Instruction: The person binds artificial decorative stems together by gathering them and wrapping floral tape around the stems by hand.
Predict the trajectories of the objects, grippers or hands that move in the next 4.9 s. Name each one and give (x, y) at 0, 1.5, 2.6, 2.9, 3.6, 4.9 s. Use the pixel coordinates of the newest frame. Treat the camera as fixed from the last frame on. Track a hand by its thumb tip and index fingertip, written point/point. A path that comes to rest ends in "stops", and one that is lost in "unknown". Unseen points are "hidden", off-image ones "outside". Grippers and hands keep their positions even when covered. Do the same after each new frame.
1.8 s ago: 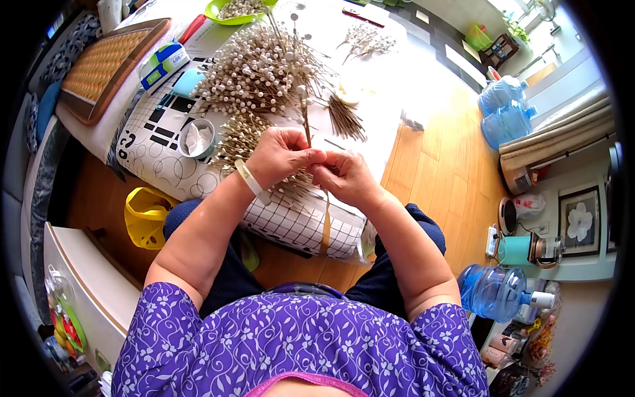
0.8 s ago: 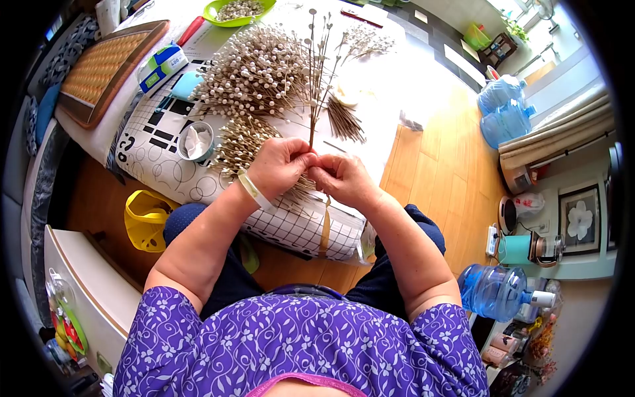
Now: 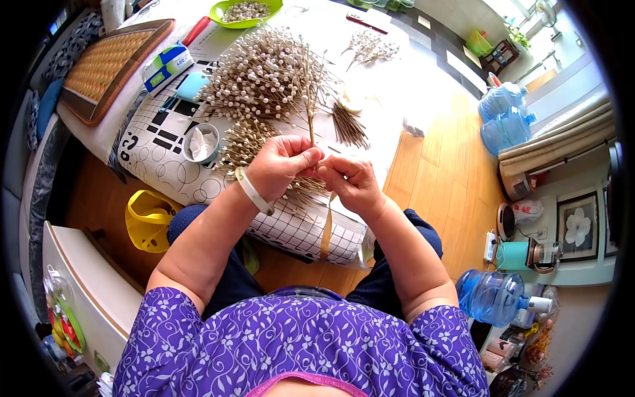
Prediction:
taped sprig of white-bud stems: (311, 104) (296, 86) (282, 95) (283, 95) (286, 96) (286, 91)
tan floral tape strip: (327, 228) (387, 171) (321, 159) (324, 158) (324, 158) hidden
left hand: (320, 151)/(324, 157) (310, 137)/(315, 142) (306, 131)/(312, 137) unknown
right hand: (321, 169)/(321, 177) (379, 102)/(385, 104) (330, 165)/(332, 165) (333, 163)/(336, 165) (334, 165)/(340, 168) (381, 96)/(388, 103)

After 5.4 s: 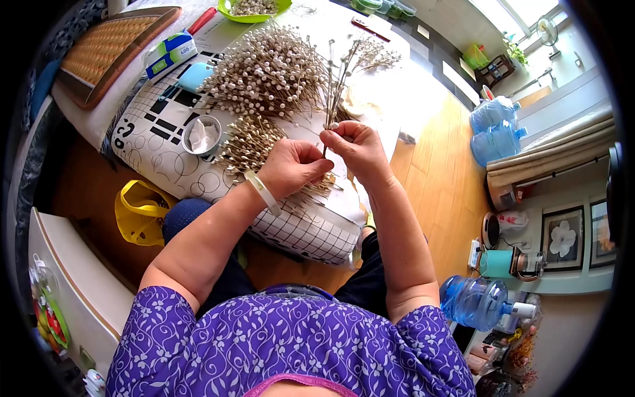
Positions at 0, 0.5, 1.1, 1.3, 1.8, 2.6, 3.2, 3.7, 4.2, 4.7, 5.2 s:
taped sprig of white-bud stems: (332, 94) (341, 91) (346, 87) (354, 94) (399, 51) (377, 56) stops
tan floral tape strip: (355, 197) (361, 194) (384, 152) (389, 141) (401, 118) hidden hidden (369, 164) (366, 164) (362, 165) (357, 165)
left hand: (331, 165)/(326, 169) (339, 165)/(339, 173) (331, 160)/(330, 169) (335, 160)/(334, 170) (342, 176)/(342, 183) (346, 214)/(341, 220) (338, 187)/(337, 193) (327, 155)/(327, 162) (329, 159)/(329, 165) (328, 157)/(329, 163) (304, 127)/(317, 125)
right hand: (324, 133)/(327, 141) (339, 129)/(338, 139) (332, 132)/(329, 144) (341, 131)/(337, 144) (395, 57)/(386, 69) (325, 112)/(327, 111) (309, 66)/(309, 69) (329, 52)/(327, 52) (306, 70)/(310, 75) (306, 68)/(308, 71) (322, 76)/(321, 80)

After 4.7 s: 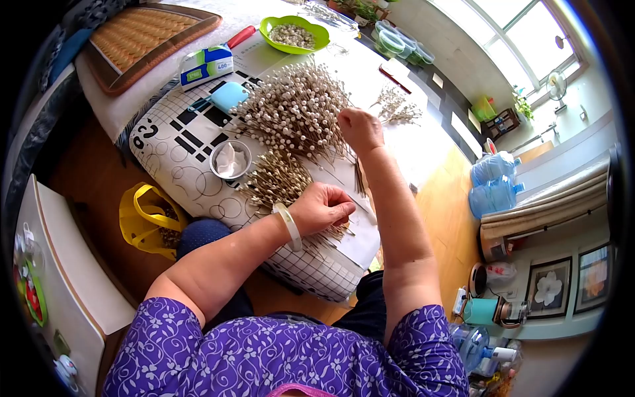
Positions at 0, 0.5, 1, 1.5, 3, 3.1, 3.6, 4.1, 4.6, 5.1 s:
tan floral tape strip: (382, 218) (381, 220) (353, 228) (373, 237) hidden hidden hidden hidden hidden hidden
loose bunch of white-bud stems: hidden (366, 129) (320, 105) (327, 109) hidden hidden (323, 156) (359, 184) (359, 160) (373, 149)
left hand: (354, 208)/(353, 213) (340, 178)/(349, 177) (315, 152)/(319, 148) (320, 153)/(322, 150) (330, 162)/(333, 159) (331, 163)/(334, 161) (317, 150)/(322, 146) (342, 205)/(341, 208) (348, 194)/(349, 198) (350, 196)/(352, 197)
right hand: (342, 116)/(343, 119) (366, 136)/(363, 138) (333, 198)/(338, 195) (342, 201)/(346, 201) (314, 206)/(322, 207) (311, 204)/(321, 205) (347, 214)/(350, 215) (358, 219)/(360, 222) (363, 192)/(362, 194) (360, 190)/(356, 191)

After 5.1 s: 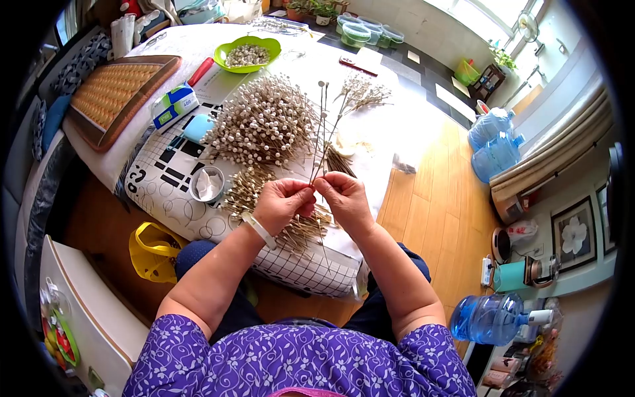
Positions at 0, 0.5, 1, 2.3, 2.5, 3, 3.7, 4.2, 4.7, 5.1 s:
tan floral tape strip: hidden hidden hidden hidden (364, 219) hidden hidden (378, 174) (383, 173) hidden
loose bunch of white-bud stems: (321, 139) (321, 142) (324, 165) (262, 111) (277, 111) (294, 119) (302, 116) (304, 115) (300, 114) (300, 120)
left hand: (311, 190)/(314, 191) (310, 190)/(314, 191) (313, 195)/(315, 198) (265, 160)/(269, 160) (277, 164)/(281, 167) (288, 172)/(291, 173) (292, 173)/(295, 172) (293, 172)/(296, 172) (291, 170)/(294, 172) (297, 173)/(300, 177)
right hand: (319, 182)/(316, 184) (315, 183)/(311, 179) (321, 184)/(317, 183) (300, 203)/(312, 199) (350, 175)/(354, 176) (354, 175)/(359, 176) (380, 143)/(381, 145) (361, 127)/(357, 128) (367, 123)/(364, 124) (376, 146)/(377, 148)

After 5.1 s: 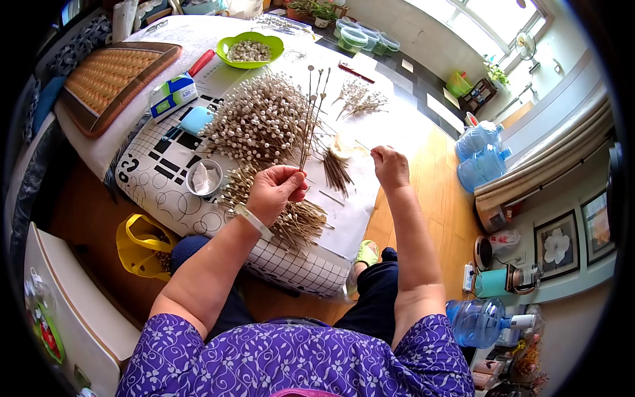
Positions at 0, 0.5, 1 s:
right hand: (374, 151)/(375, 154) (357, 131)/(354, 132) (348, 167)/(347, 166)

